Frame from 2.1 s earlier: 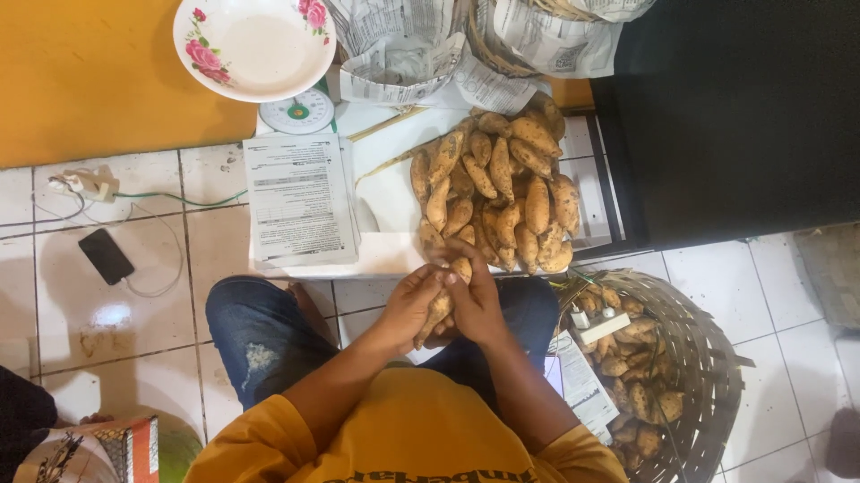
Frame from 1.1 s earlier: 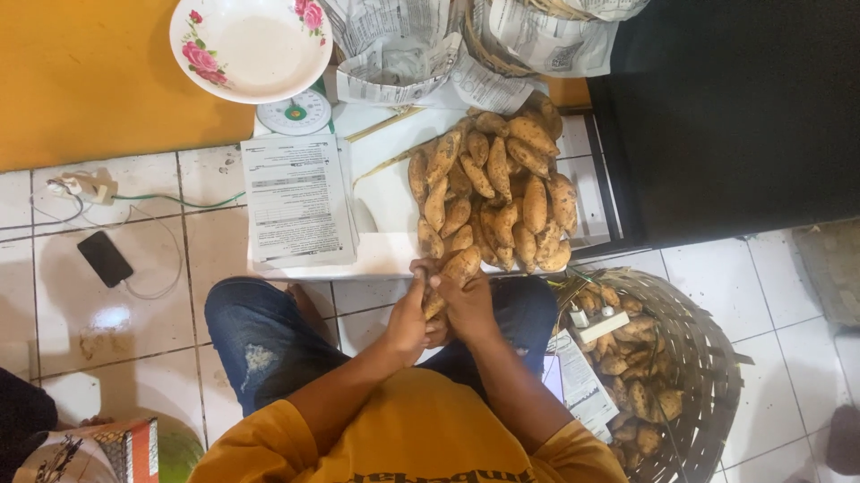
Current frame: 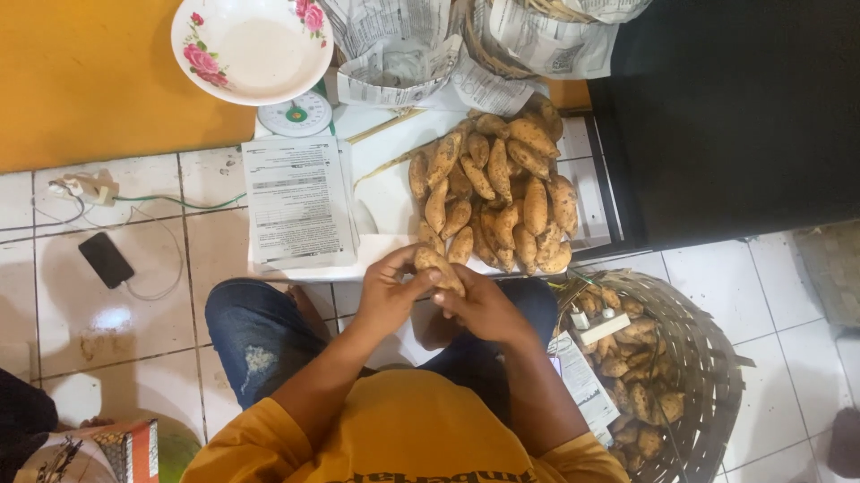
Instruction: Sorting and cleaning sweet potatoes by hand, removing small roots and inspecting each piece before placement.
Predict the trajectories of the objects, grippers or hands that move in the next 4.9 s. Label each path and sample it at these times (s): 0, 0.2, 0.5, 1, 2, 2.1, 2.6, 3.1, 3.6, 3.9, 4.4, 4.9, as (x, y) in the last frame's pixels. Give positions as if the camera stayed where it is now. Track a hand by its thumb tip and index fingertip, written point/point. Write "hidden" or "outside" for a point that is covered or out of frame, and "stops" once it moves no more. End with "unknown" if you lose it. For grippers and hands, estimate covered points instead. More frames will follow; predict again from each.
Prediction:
left hand: (444, 275)/(435, 251) (416, 260)/(406, 240) (428, 278)/(421, 263) (450, 303)/(440, 278) (453, 275)/(442, 259) (452, 269)/(442, 261) (431, 253)/(429, 238) (403, 236)/(415, 236) (411, 244)/(416, 228) (416, 249)/(419, 232) (436, 267)/(423, 239) (430, 260)/(426, 242)
right hand: (436, 293)/(433, 280) (461, 278)/(456, 264) (494, 250)/(489, 246) (462, 250)/(458, 254) (438, 284)/(451, 266) (432, 290)/(444, 267) (446, 283)/(439, 283) (437, 287)/(450, 256) (455, 276)/(463, 254) (460, 267)/(471, 243) (461, 268)/(471, 245) (461, 275)/(474, 249)

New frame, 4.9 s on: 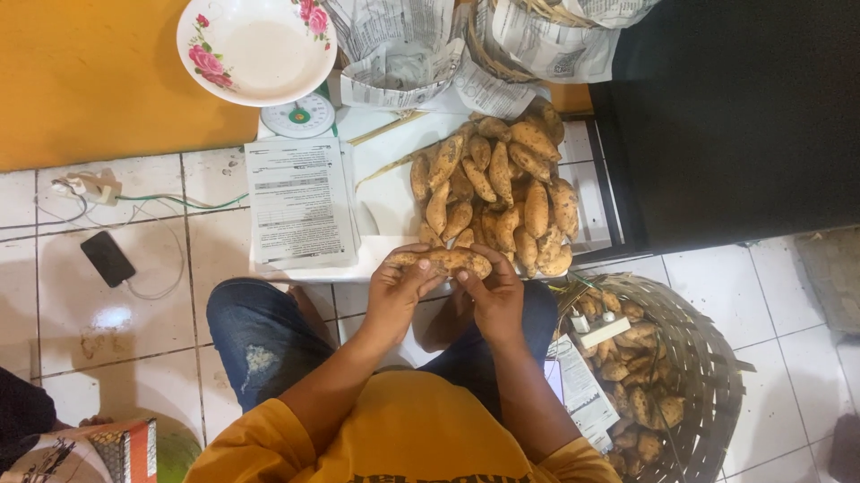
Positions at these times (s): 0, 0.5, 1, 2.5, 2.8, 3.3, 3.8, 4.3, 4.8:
elongated tan sweet potato: (442, 262) (465, 262) (437, 282) (411, 255) (410, 253) (408, 246) (416, 245) (414, 250) (414, 252)
left hand: (432, 260)/(427, 243) (427, 272)/(428, 258) (434, 290)/(442, 275) (417, 279)/(415, 255) (419, 278)/(406, 251) (412, 268)/(407, 243) (414, 268)/(414, 246) (412, 265)/(418, 251) (409, 267)/(420, 257)
right hand: (462, 276)/(475, 250) (477, 264)/(492, 239) (451, 272)/(446, 249) (417, 248)/(413, 218) (408, 256)/(414, 218) (404, 244)/(410, 218) (418, 232)/(418, 213) (414, 241)/(418, 216) (416, 245)/(419, 222)

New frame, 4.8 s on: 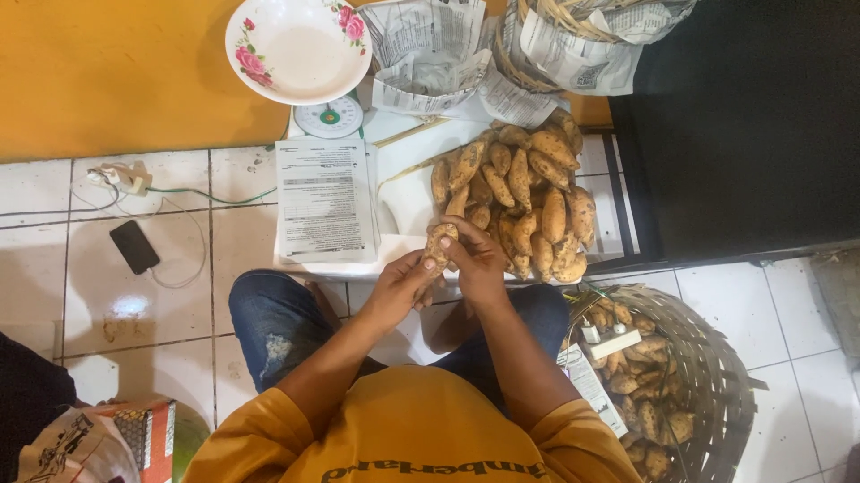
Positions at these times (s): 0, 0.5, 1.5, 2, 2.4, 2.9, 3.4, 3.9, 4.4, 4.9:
elongated tan sweet potato: (438, 248) (435, 255) (446, 256) (448, 252) (447, 251) (451, 258) (451, 238) (458, 256) (465, 266) (469, 264)
left hand: (432, 261)/(442, 253) (443, 273)/(435, 249) (441, 281)/(439, 257) (441, 282)/(444, 275) (448, 282)/(441, 270) (445, 281)/(452, 271) (442, 279)/(441, 271) (451, 296)/(446, 294) (456, 305)/(445, 302) (457, 307)/(450, 297)
right hand: (441, 240)/(445, 219) (442, 229)/(441, 215) (450, 238)/(443, 221) (470, 231)/(461, 214) (451, 242)/(458, 221) (469, 240)/(458, 239) (446, 255)/(445, 235) (468, 242)/(463, 231) (489, 231)/(480, 226) (444, 257)/(461, 241)

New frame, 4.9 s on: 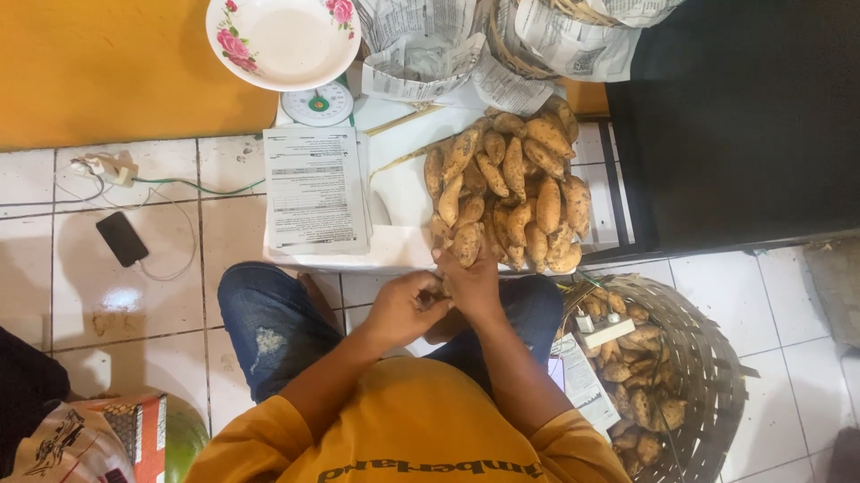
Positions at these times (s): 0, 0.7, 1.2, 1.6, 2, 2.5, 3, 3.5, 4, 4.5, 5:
elongated tan sweet potato: (461, 255) (442, 259) (443, 255) (457, 270) (462, 283) (457, 278) (471, 266) (448, 269) (446, 283) (457, 259) (462, 267)
left hand: (449, 299)/(442, 289) (442, 253)/(441, 237) (415, 255)/(417, 238) (441, 290)/(438, 267) (459, 313)/(459, 287) (460, 306)/(450, 279) (436, 280)/(437, 263) (459, 264)/(454, 253) (439, 251)/(440, 240) (426, 259)/(424, 245) (454, 289)/(455, 274)
right hand: (435, 248)/(453, 231) (431, 276)/(438, 261) (475, 258)/(479, 254) (488, 238)/(480, 244) (506, 230)/(484, 255) (460, 241)/(456, 250) (453, 262)/(460, 271) (439, 273)/(445, 270) (454, 277)/(436, 285) (478, 260)/(486, 241) (490, 240)/(482, 231)

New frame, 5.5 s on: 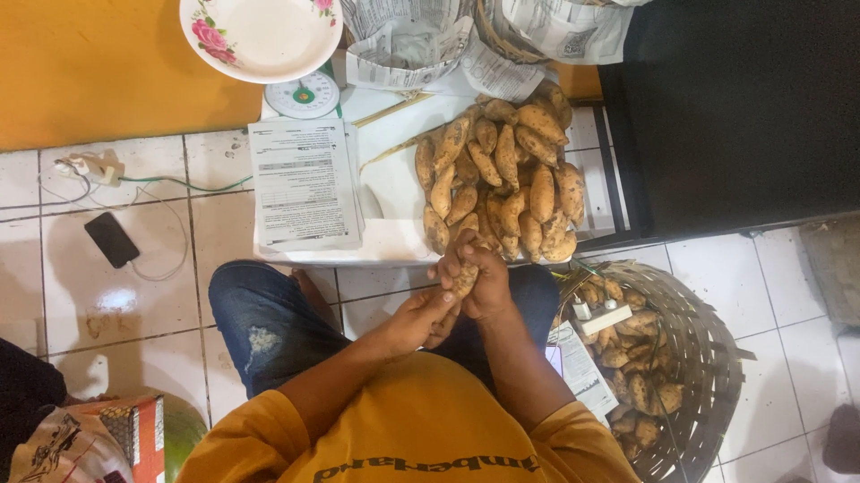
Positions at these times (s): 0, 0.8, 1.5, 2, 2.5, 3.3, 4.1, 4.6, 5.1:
elongated tan sweet potato: (460, 284) (454, 267) (438, 262) (403, 237) (422, 250) (445, 280) (450, 274) (439, 273) (434, 268)
left hand: (452, 286)/(447, 314) (435, 266)/(443, 281) (446, 266)/(438, 249) (382, 219)/(384, 211) (394, 244)/(394, 236) (442, 273)/(449, 282) (436, 275)/(454, 282) (427, 267)/(448, 270) (418, 257)/(438, 285)
right hand: (471, 241)/(465, 259) (438, 260)/(450, 253) (426, 280)/(465, 207) (437, 281)/(436, 276) (463, 247)/(457, 244) (456, 238)/(453, 256) (473, 224)/(463, 250) (448, 247)/(447, 254) (437, 254)/(438, 259)

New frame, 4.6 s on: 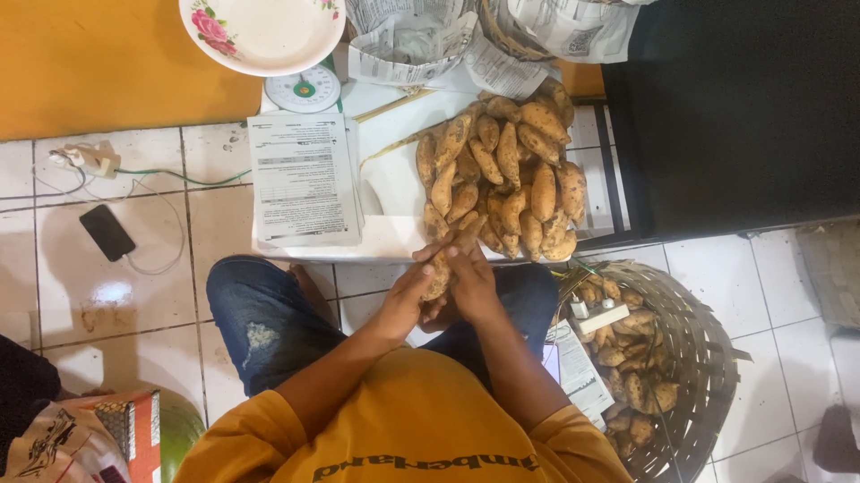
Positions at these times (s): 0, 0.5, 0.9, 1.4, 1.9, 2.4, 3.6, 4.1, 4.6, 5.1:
elongated tan sweet potato: (439, 272) (435, 267) (440, 264) (439, 261) (446, 245) (429, 254) (451, 251) (466, 264) (462, 260) (454, 258)
left hand: (427, 266)/(448, 269) (420, 256)/(439, 284) (419, 259)/(445, 284) (417, 258)/(444, 280) (426, 256)/(424, 248) (419, 239)/(419, 229) (419, 264)/(424, 256) (452, 296)/(458, 290) (454, 295)/(450, 288) (445, 271)/(437, 247)
right hand: (450, 246)/(449, 253) (439, 253)/(440, 258) (453, 249)/(440, 244) (437, 263)/(433, 251) (439, 262)/(445, 239) (433, 277)/(439, 245) (478, 242)/(481, 219) (493, 225)/(483, 235) (444, 251)/(451, 252) (437, 266)/(451, 255)

